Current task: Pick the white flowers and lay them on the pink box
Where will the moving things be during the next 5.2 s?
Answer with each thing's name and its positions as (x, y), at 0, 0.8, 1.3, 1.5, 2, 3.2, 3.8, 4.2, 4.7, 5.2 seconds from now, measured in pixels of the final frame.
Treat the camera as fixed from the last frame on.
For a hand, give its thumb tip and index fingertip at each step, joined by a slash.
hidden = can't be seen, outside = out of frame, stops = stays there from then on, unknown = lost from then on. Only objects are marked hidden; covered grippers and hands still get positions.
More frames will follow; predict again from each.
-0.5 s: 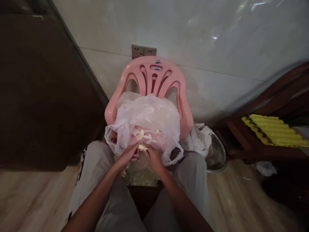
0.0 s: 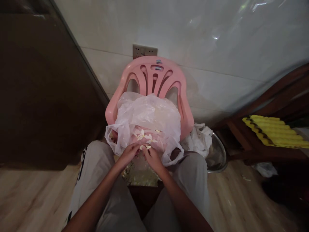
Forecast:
white flower sprig: (144, 148) (149, 148) (150, 148) (150, 148) (150, 148) (150, 144) (146, 141) (146, 141) (144, 141) (144, 140)
left hand: (142, 143)/(141, 149) (145, 145)/(142, 151) (145, 147)/(143, 153) (146, 148)/(144, 154) (146, 148)/(142, 154) (146, 147)/(143, 152) (142, 144)/(141, 148) stops

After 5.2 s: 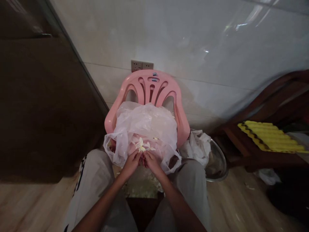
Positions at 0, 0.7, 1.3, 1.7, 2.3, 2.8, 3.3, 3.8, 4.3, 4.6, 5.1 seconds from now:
right hand: (144, 151)/(143, 158) (144, 154)/(142, 160) (142, 155)/(141, 160) (140, 154)/(141, 161) (142, 155)/(142, 161) (142, 154)/(142, 160) (144, 154)/(143, 161) (148, 150)/(146, 151) (145, 152)/(143, 150) (145, 151)/(144, 150) (145, 154)/(145, 154)

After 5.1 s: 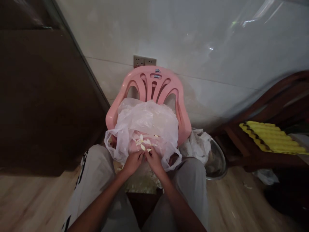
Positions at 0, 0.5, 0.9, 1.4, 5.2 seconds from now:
right hand: (145, 151)/(145, 150) (148, 149)/(146, 146) (147, 150)/(144, 154) (144, 154)/(139, 155) unknown

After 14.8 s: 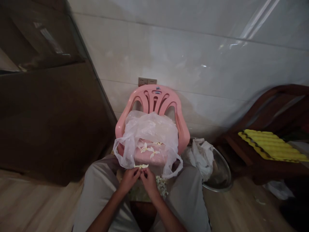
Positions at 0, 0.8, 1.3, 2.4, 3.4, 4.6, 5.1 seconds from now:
white flower sprig: (142, 166) (142, 167) (142, 166) (138, 170) (142, 167) (145, 169) (148, 173)
left hand: (142, 170)/(143, 174) (142, 169)/(144, 174) (142, 168)/(143, 175) (140, 172)/(140, 178) (142, 171)/(144, 174) (146, 172)/(143, 179) (149, 177)/(146, 186)
right hand: (141, 171)/(140, 173) (141, 169)/(142, 172) (143, 171)/(143, 174) (141, 176)/(138, 177) (146, 169)/(144, 172) (154, 165)/(152, 168) (163, 164)/(161, 166)

